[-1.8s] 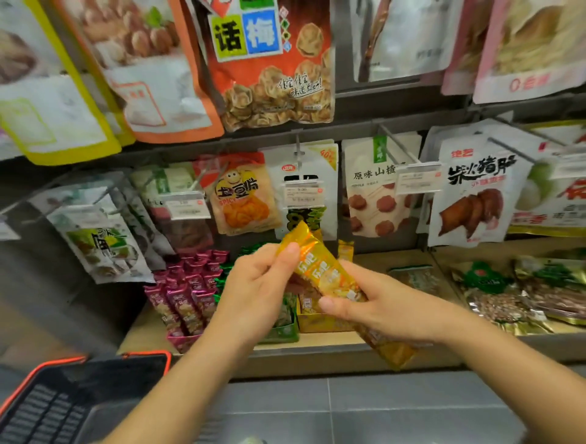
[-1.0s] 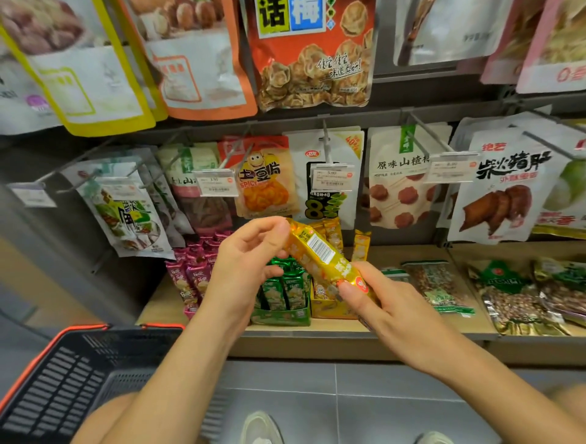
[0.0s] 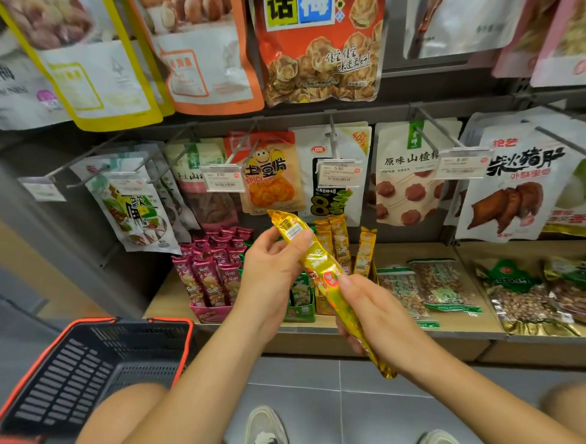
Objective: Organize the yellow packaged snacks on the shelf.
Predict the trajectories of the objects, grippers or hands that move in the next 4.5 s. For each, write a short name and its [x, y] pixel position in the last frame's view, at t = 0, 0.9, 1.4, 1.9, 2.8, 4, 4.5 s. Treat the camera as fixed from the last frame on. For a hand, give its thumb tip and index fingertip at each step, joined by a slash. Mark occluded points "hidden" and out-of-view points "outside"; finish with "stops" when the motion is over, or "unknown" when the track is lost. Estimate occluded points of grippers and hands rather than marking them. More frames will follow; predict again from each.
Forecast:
long yellow snack pack: [331, 286] [390, 284] [393, 257] [361, 250] [359, 261] [356, 296] [344, 260]
left hand: [311, 234]/[303, 225] [389, 320]/[374, 305] [345, 298]/[341, 258] [288, 238]/[292, 218] [318, 280]/[295, 273] [304, 238]/[317, 247] [327, 242]/[330, 222]
right hand: [340, 276]/[331, 301] [430, 218]/[417, 226] [453, 219]/[445, 209] [415, 243]/[411, 235] [417, 232]/[405, 227] [362, 313]/[358, 316] [391, 323]/[397, 328]

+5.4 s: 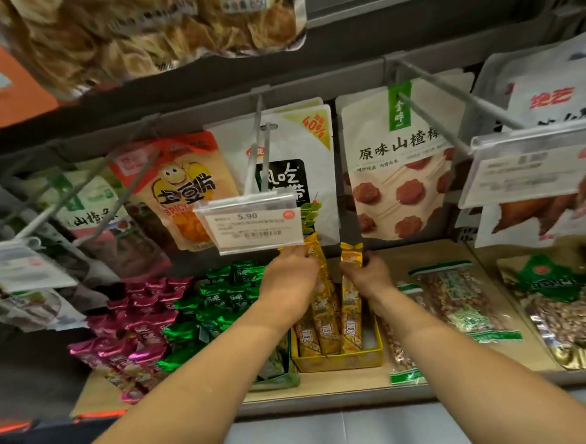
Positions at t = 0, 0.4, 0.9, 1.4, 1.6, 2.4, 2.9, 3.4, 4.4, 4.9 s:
long yellow snack pack: [303, 316] [303, 328] hidden hidden hidden hidden hidden hidden hidden hidden
long yellow snack pack: [352, 298] [350, 306] outside outside outside outside outside outside [162, 440] outside
left hand: [317, 277]/[310, 265] [299, 260]/[301, 245] outside/[340, 431] outside outside [175, 437]/outside [12, 403]/outside outside/[127, 367] outside/[176, 378] outside
right hand: [338, 263]/[344, 261] [335, 289]/[345, 266] outside/[308, 376] unknown

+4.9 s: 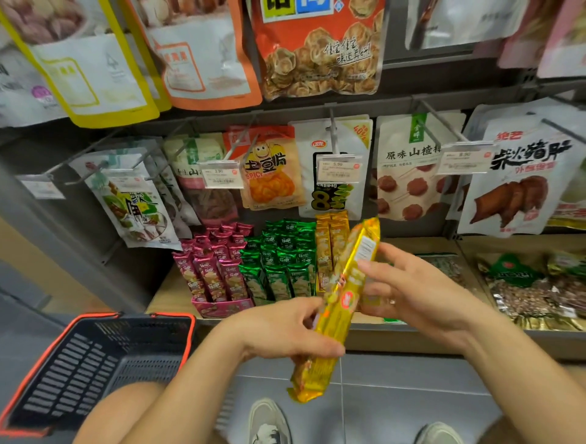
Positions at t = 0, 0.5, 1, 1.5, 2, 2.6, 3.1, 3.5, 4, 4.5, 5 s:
long yellow snack pack: [339, 307] [391, 284] [355, 263] [357, 267] [412, 277] [461, 270] [386, 224] [372, 241] [368, 236] [363, 231] [361, 237]
left hand: [345, 349]/[342, 326] [335, 320]/[335, 287] [281, 245]/[282, 229] [277, 235]/[280, 227] [329, 304]/[321, 303] [357, 312]/[357, 315] [340, 238]/[340, 223] [337, 236]/[338, 209] [344, 250]/[350, 217] [345, 241]/[343, 203] [338, 226]/[335, 222]
right hand: [348, 268]/[343, 252] [440, 243]/[441, 228] [400, 250]/[393, 266] [400, 277]/[406, 267] [474, 231]/[443, 236] [439, 256]/[433, 236] [390, 219]/[386, 211] [376, 234]/[368, 226] [376, 229]/[369, 223] [360, 240]/[366, 210] [344, 280]/[352, 274]

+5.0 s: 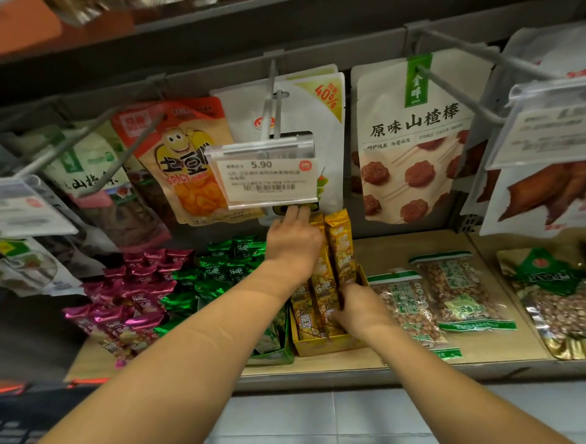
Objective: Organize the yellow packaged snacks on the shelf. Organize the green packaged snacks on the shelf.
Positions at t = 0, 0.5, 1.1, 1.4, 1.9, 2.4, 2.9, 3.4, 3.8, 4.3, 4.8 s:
long yellow snack pack: [342, 256] [324, 259] stops
long green snack pack: hidden hidden [256, 330] [247, 319] outside outside outside outside outside [217, 408] [203, 397]
left hand: [309, 241]/[305, 234] [302, 243]/[317, 228] [257, 309]/[256, 307] [216, 268]/[220, 277] outside outside outside outside/[0, 385] outside/[101, 346] outside outside
right hand: [326, 310]/[337, 299] [335, 284]/[337, 260] [268, 339]/[270, 309] [252, 371]/[263, 319] outside unknown

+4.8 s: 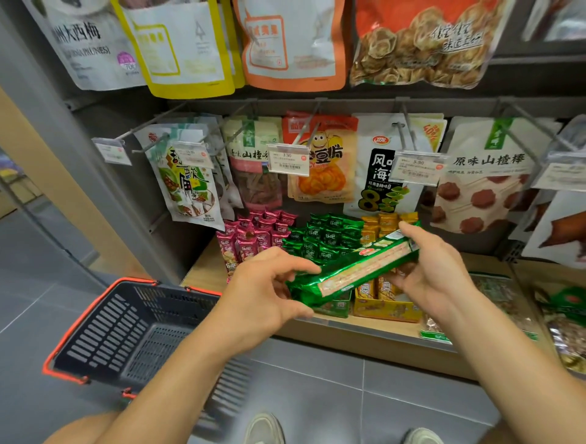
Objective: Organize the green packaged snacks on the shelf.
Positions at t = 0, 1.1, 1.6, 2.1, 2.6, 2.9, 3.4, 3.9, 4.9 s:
long green snack pack: [355, 268] [326, 265] [355, 280] [390, 283] [395, 280] [403, 259] [371, 257] [346, 280] [349, 281]
left hand: [310, 313]/[324, 271] [277, 277]/[284, 260] [307, 322]/[312, 290] [346, 329]/[344, 301] [353, 318]/[345, 290] [328, 281]/[338, 264] [328, 268]/[339, 243] [335, 266]/[342, 244] [349, 207]/[353, 198]
right hand: [396, 222]/[395, 230] [388, 237]/[370, 229] [402, 235]/[392, 227] [442, 221]/[419, 232] [423, 265]/[419, 238] [435, 253]/[430, 223] [392, 255]/[387, 237] [366, 289]/[351, 274] [352, 268]/[366, 241]

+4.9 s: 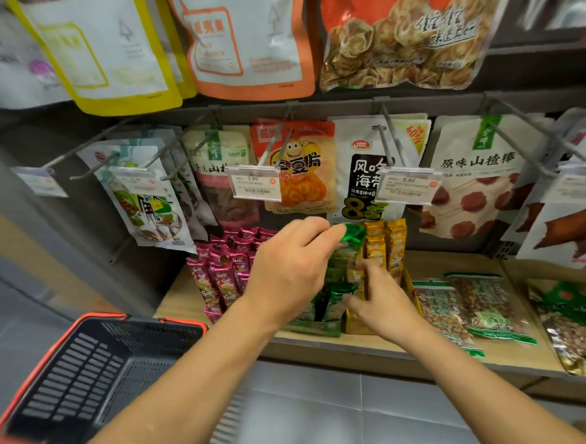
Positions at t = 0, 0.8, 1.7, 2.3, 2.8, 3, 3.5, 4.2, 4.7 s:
long green snack pack: [342, 256] [333, 327] [304, 308] [336, 350] [388, 275] [384, 267] [355, 276] [356, 278] [367, 265]
left hand: [331, 234]/[334, 222] [259, 241]/[268, 258] [281, 247]/[269, 236] [363, 344]/[356, 332] [351, 321]/[349, 317] [324, 297]/[321, 280] [297, 296]/[289, 253] [270, 245]/[270, 294] [286, 246]/[298, 254]
right hand: [340, 293]/[353, 260] [311, 347]/[307, 274] [320, 320]/[297, 308] [341, 301]/[329, 280] [434, 235]/[430, 236] [442, 235]/[440, 234] [413, 265]/[406, 266] [420, 251]/[401, 276] [443, 252]/[423, 244]

